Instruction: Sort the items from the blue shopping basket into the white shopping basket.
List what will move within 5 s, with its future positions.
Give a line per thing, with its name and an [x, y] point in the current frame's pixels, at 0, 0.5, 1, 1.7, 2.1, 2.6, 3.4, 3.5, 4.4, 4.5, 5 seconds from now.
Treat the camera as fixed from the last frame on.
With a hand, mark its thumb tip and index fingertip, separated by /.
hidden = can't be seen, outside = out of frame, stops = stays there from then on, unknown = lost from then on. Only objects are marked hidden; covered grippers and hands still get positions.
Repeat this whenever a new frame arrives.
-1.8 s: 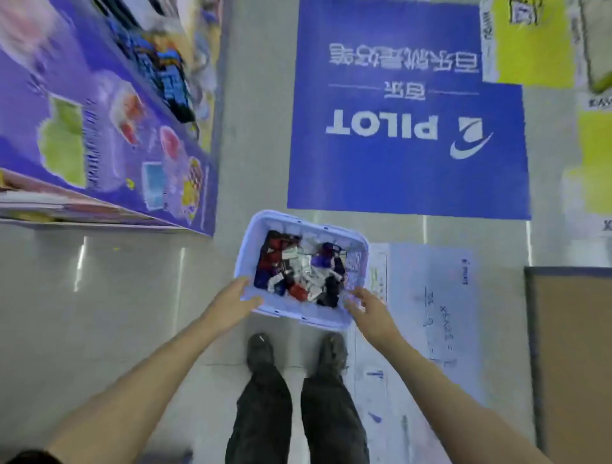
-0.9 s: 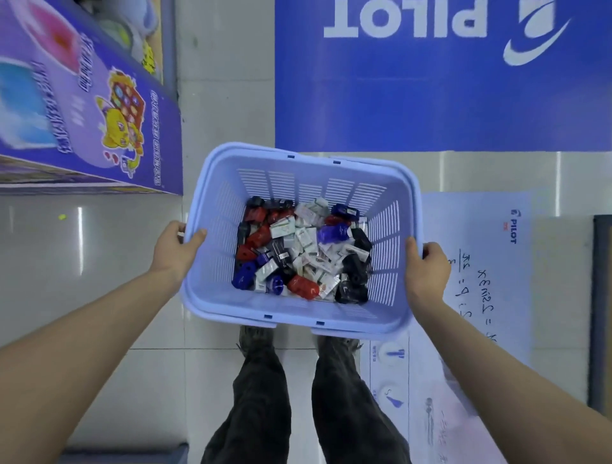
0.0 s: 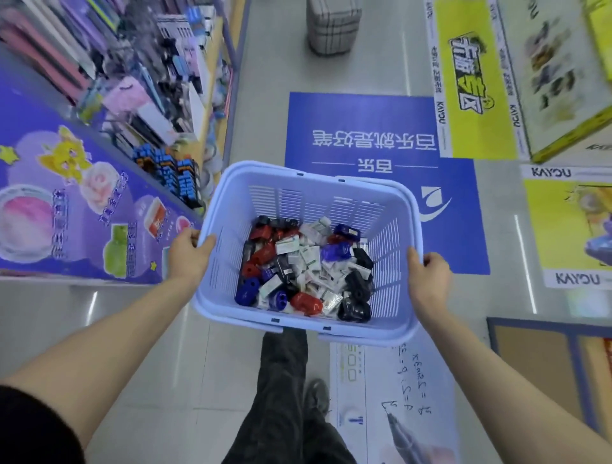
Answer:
blue shopping basket: [309, 255] [332, 106] outside outside outside outside outside outside outside stops
left hand: [213, 234]/[205, 242] [249, 90]/[242, 98] outside outside outside outside [268, 15]/[272, 25] [265, 17]/[272, 23] outside outside outside
right hand: [414, 249]/[421, 269] [424, 103]/[427, 117] outside outside outside outside outside outside outside outside outside

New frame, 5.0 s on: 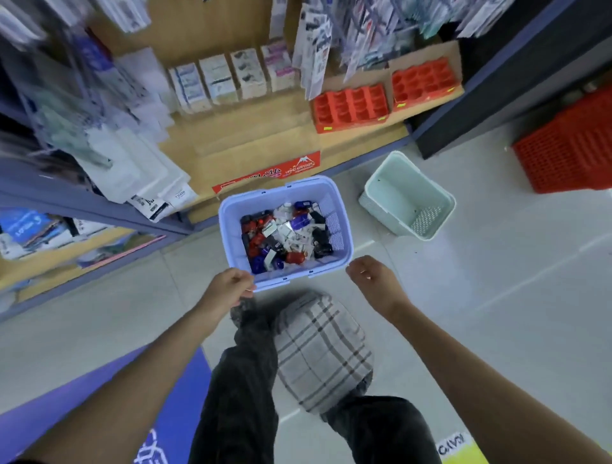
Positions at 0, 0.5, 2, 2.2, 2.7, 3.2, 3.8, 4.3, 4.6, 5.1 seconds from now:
blue shopping basket: [285, 232] [285, 232] [307, 227] [319, 224] [320, 217] stops
translucent blue sharpener: [299, 222] [299, 222] [299, 222] [299, 222] [299, 222] [329, 204] [334, 202] [395, 184] [399, 190] hidden
black and clear sharpener: hidden [294, 198] [294, 198] [294, 198] [294, 198] [294, 198] [300, 193] [376, 185] [381, 192] [387, 201]
left hand: [252, 274]/[254, 280] [229, 237]/[215, 239] [259, 209]/[243, 206] [275, 204]/[258, 197] [286, 199]/[271, 185] [296, 204]/[291, 192] [299, 194]/[298, 195] [374, 184]/[375, 175] [336, 205]/[334, 203] [354, 238]/[360, 221]
right hand: [350, 268]/[350, 267] [336, 218]/[349, 210] [361, 207]/[364, 219] [376, 205]/[376, 216] [358, 199]/[361, 192] [329, 209]/[330, 196] [330, 210]/[333, 207] [383, 185]/[386, 182] [392, 196]/[396, 194] [398, 199]/[397, 195]

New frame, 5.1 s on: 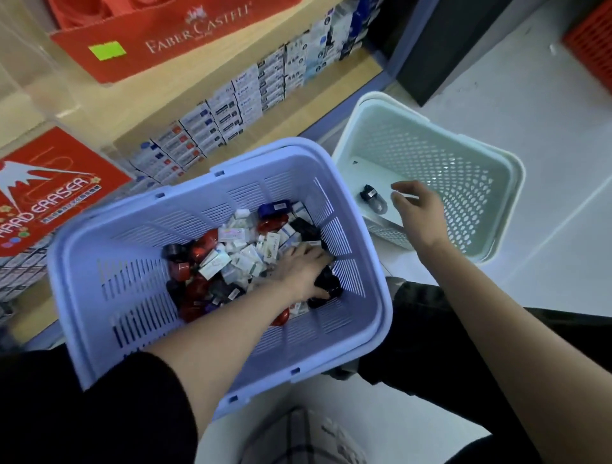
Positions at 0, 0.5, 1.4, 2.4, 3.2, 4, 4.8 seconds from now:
black and clear sharpener: [325, 277] [315, 276] [198, 254] [414, 170] hidden hidden hidden
dark blue sharpener: [274, 209] [274, 209] [271, 218] [425, 200] [419, 193] stops
red sharpener: [272, 225] [272, 225] [275, 231] [406, 210] [402, 235] stops
blue sharpener: hidden hidden hidden hidden [205, 315] [198, 302] [232, 243]
bright red sharpener: [280, 317] [280, 317] [280, 317] [280, 317] [280, 317] [240, 286] [313, 241]
black and clear sharpener: hidden hidden [245, 309] [245, 309] [245, 309] [217, 286] [267, 243]
left hand: [330, 291]/[334, 252] [308, 284]/[306, 269] [218, 266]/[218, 260] [401, 178]/[381, 176] [205, 297]/[205, 286] [197, 305]/[201, 298] [224, 258]/[224, 244]
right hand: [396, 193]/[391, 186] [407, 207]/[401, 200] [266, 237]/[276, 206] [416, 203]/[427, 203] [270, 285]/[271, 279] [234, 300]/[234, 275] [284, 244]/[288, 242]

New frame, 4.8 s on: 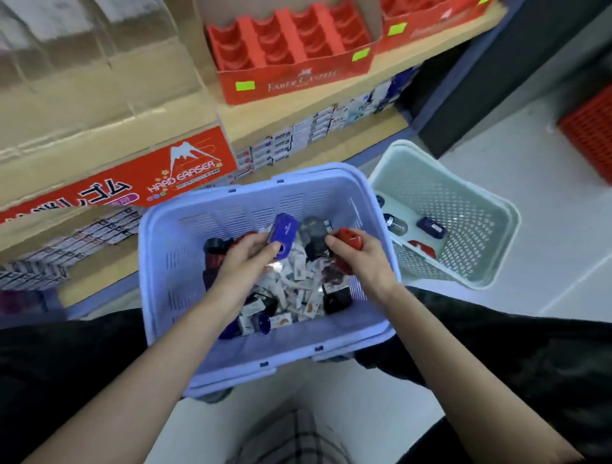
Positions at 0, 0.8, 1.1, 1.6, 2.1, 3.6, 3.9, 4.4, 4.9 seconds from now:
blue sharpener: [282, 235] [386, 201] [386, 201] [386, 201] [386, 201] [386, 201] hidden hidden hidden
bright red sharpener: [346, 244] [427, 247] [427, 247] [427, 247] [427, 247] [427, 247] [427, 247] hidden hidden
blue sharpener: [229, 328] [229, 328] [229, 328] [231, 316] [232, 304] [398, 217] hidden hidden hidden
dark blue sharpener: [262, 322] [262, 322] [262, 322] [262, 322] [252, 298] hidden hidden hidden hidden
red and black sharpeners: [216, 254] [216, 254] [216, 254] [216, 254] [216, 254] hidden [219, 254] [224, 258] [230, 254]
red sharpener: [244, 242] [244, 242] [244, 242] [244, 242] [244, 242] [244, 242] [244, 242] [233, 249] [263, 243]
left hand: [278, 244]/[278, 234] [380, 182]/[383, 175] [236, 282]/[236, 273] [243, 322]/[227, 302] [235, 305]/[231, 300] [245, 248]/[244, 243] [221, 265]/[213, 244] [234, 263]/[222, 238] [228, 256]/[221, 241]
right hand: [326, 241]/[329, 239] [436, 210]/[437, 203] [315, 259]/[313, 258] [258, 332]/[270, 288] [254, 315]/[263, 295] [346, 232]/[341, 224] [311, 248]/[310, 237] [241, 248]/[230, 233] [262, 235]/[265, 235]

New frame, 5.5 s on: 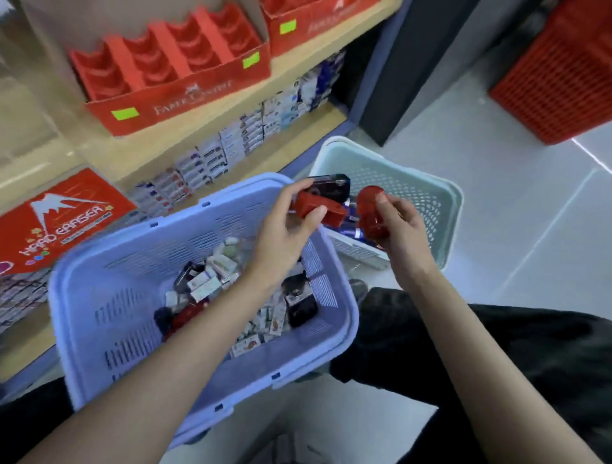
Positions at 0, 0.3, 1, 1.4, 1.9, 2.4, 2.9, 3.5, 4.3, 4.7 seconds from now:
red and black sharpeners: [323, 199] [353, 203] [353, 200] [353, 200] [353, 200] [353, 200] [353, 200] hidden hidden hidden
pair of red sharpeners: [186, 317] [186, 317] [186, 317] [196, 318] [189, 317] [260, 245] [351, 215] [339, 216] stops
black and clear sharpener: [187, 276] [187, 276] [187, 276] [180, 282] [185, 272] [306, 226] [377, 233] [344, 241] hidden hidden
black sharpener: [192, 360] [192, 360] [192, 360] [192, 360] [192, 360] [192, 360] [192, 360] [192, 360] [191, 358] [197, 342]
pair of black sharpeners: [299, 302] [299, 302] [299, 302] [299, 302] [299, 302] [299, 302] [299, 302] [299, 302] [293, 285] [291, 279]
left hand: [325, 208]/[319, 184] [359, 200]/[366, 174] [187, 312]/[177, 284] [199, 329]/[186, 298] [200, 324]/[184, 316] [280, 249]/[262, 233] [356, 220]/[344, 177] [192, 298]/[190, 290] [173, 330]/[173, 306] [199, 352]/[192, 339]
right hand: [375, 198]/[371, 205] [378, 207]/[379, 209] [217, 280]/[214, 278] [196, 278]/[179, 264] [181, 272]/[193, 272] [315, 218]/[307, 226] [381, 225]/[379, 240] [265, 265]/[262, 267] [285, 299]/[298, 277] [282, 277]/[293, 287]

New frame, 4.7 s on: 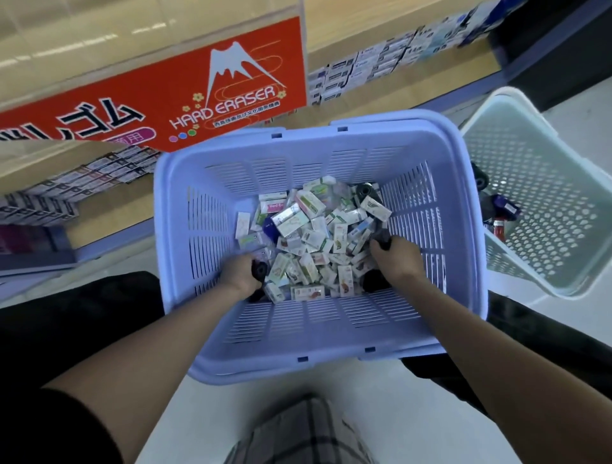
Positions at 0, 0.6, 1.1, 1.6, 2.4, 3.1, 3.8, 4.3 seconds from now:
black sharpener: [259, 273] [263, 286] [289, 247] [553, 166] [506, 176] [475, 181] stops
pair of black sharpeners: [382, 244] [353, 277] [367, 259] [550, 210] hidden hidden hidden hidden
translucent blue sharpener: [271, 229] [271, 229] [271, 229] [271, 229] [271, 229] [266, 227] [261, 235] [496, 153]
black and clear sharpener: [366, 193] [366, 193] [366, 193] [366, 193] [366, 193] [362, 210] [359, 254] [584, 210]
left hand: [262, 285]/[256, 268] [259, 293]/[261, 280] [306, 262]/[294, 251] [571, 180]/[559, 151] [414, 155]/[419, 141] [273, 239]/[268, 219] [259, 225]/[258, 221] [474, 159]/[485, 138]
right hand: [373, 239]/[380, 253] [346, 293]/[358, 282] [370, 274]/[373, 269] [536, 225]/[534, 226] [552, 174]/[545, 170] [345, 215]/[365, 212] [342, 237]/[348, 240] [604, 177]/[590, 184]

